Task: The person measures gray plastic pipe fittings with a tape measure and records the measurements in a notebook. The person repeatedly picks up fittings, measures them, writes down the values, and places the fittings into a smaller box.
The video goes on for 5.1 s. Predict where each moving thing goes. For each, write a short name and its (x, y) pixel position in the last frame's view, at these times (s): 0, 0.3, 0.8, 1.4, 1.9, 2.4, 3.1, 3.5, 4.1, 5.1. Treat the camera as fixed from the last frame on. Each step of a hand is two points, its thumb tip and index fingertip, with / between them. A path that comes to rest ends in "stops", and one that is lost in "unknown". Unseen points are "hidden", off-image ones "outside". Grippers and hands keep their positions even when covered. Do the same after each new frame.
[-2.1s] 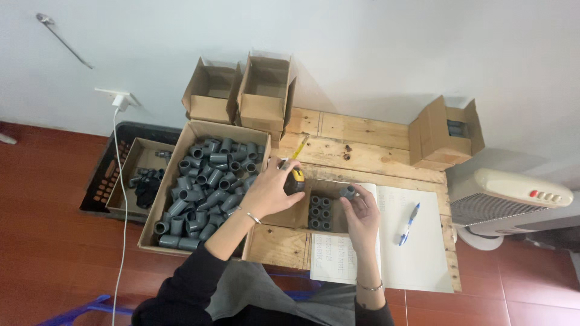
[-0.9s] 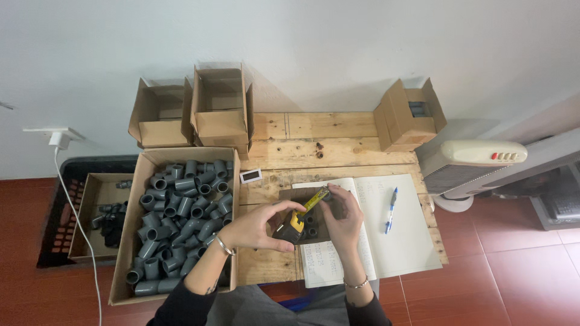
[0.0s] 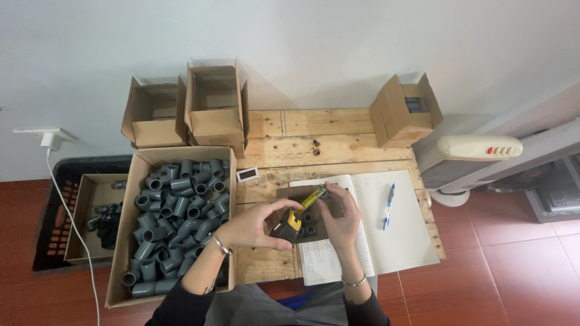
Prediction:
right hand: (316, 200)/(327, 188) (317, 200)/(328, 187) (325, 199)/(333, 184) (324, 199)/(332, 185) (324, 199)/(331, 185) (325, 198)/(332, 184) (337, 195)/(329, 183) (337, 195)/(331, 184) (337, 195)/(330, 185) (319, 200)/(332, 184)

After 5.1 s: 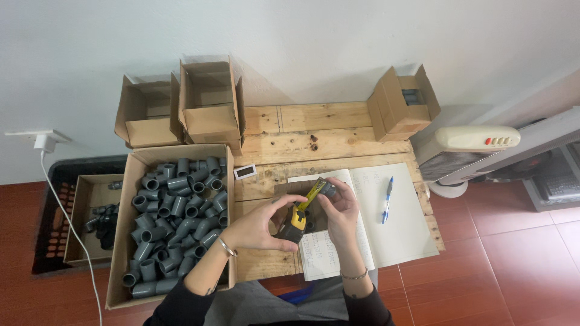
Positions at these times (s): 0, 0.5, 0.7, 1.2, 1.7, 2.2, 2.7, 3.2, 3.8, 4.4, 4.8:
yellow and black tape measure: (293, 225) (292, 226) (292, 226) (291, 226) (291, 227) (290, 224) (290, 224) (290, 224) (291, 225) (260, 193) (267, 215)
left hand: (298, 253)/(306, 198) (297, 254)/(305, 200) (297, 254)/(305, 199) (297, 254)/(304, 199) (296, 255)/(305, 200) (296, 253)/(304, 200) (296, 252)/(304, 200) (296, 252)/(305, 200) (296, 252)/(304, 199) (271, 205)/(260, 176) (264, 230)/(260, 212)

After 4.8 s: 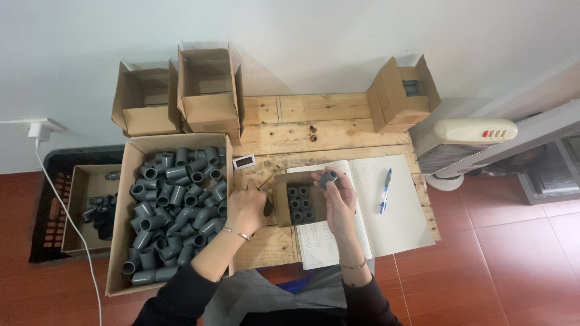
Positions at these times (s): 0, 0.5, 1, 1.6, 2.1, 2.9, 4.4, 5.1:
gray plastic pipe fitting: (327, 179) (321, 183) (316, 192) (321, 204) (319, 212) stops
blue and white pen: (385, 190) (385, 190) (385, 190) (385, 190) (385, 190) (385, 190) (397, 177) (387, 186)
left hand: (263, 219)/(260, 202) (262, 203)/(263, 185) (297, 229)/(291, 195) (294, 227)/(289, 201) (295, 227)/(289, 201) (292, 226)/(287, 201) (292, 224)/(291, 198) (294, 225)/(291, 199)
right hand: (328, 182)/(326, 168) (327, 182)/(324, 172) (318, 192)/(323, 188) (321, 207)/(326, 202) (317, 206)/(321, 201) (357, 182)/(356, 181) (380, 175)/(376, 173) (401, 184)/(392, 173)

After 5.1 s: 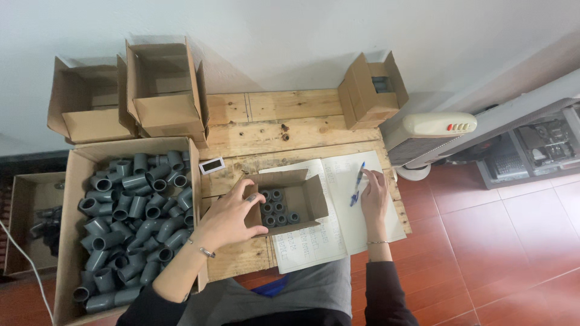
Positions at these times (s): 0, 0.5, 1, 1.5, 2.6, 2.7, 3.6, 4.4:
yellow and black tape measure: hidden hidden (224, 219) (224, 219) (227, 215) (229, 210) (256, 214) (254, 207)
gray plastic pipe fitting: hidden hidden hidden hidden (286, 183) (290, 183) (292, 177) (291, 168)
left hand: (265, 232)/(261, 204) (268, 238)/(263, 193) (184, 172)/(183, 172) (146, 165)/(155, 167) (229, 213)/(231, 203) (235, 229)/(234, 198) (269, 233)/(273, 187) (260, 228)/(269, 185)
right hand: (372, 181)/(362, 170) (375, 188)/(367, 174) (334, 196)/(325, 190) (324, 200)/(312, 196) (287, 186)/(286, 173) (287, 186)/(288, 172) (287, 186)/(291, 169) (288, 177)/(298, 162)

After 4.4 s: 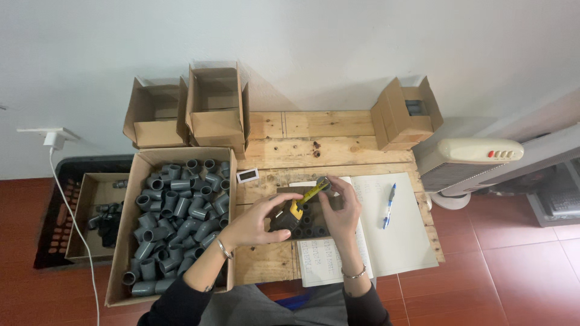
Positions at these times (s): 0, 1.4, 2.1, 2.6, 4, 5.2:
yellow and black tape measure: (289, 216) (291, 218) (292, 222) stops
left hand: (292, 237)/(302, 198) (293, 240)/(305, 195) (295, 242)/(304, 199) (294, 242)/(303, 199) (294, 250)/(305, 204) (295, 245)/(304, 195)
right hand: (320, 192)/(331, 179) (326, 189)/(328, 177) (328, 191)/(327, 180) (328, 191)/(326, 180) (340, 188)/(323, 180) (331, 192)/(335, 182)

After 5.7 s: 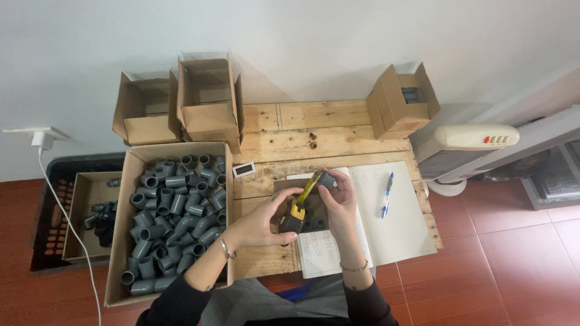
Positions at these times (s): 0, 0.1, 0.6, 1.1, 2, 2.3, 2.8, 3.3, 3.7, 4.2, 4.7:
yellow and black tape measure: (293, 217) (292, 217) (292, 218) (292, 218) (292, 218) (292, 218) (291, 218) (291, 218) (271, 191) (264, 212) hidden
gray plastic pipe fitting: (326, 180) (326, 180) (326, 180) (326, 180) (324, 182) (324, 183) (324, 183) (324, 182) (326, 179) (324, 188) (320, 208)
left hand: (296, 238)/(301, 189) (296, 238)/(301, 189) (296, 239)/(302, 191) (296, 237)/(301, 190) (295, 240)/(302, 192) (295, 240)/(302, 192) (295, 240)/(301, 192) (293, 239)/(300, 193) (283, 209)/(273, 171) (252, 218)/(258, 207) (266, 221)/(266, 185)
right hand: (318, 187)/(330, 172) (318, 187)/(329, 172) (319, 187)/(330, 172) (318, 187)/(328, 172) (314, 190)/(328, 167) (315, 189)/(329, 168) (314, 190)/(326, 169) (314, 189)/(327, 169) (328, 186)/(331, 170) (337, 186)/(326, 184) (318, 204)/(325, 203)

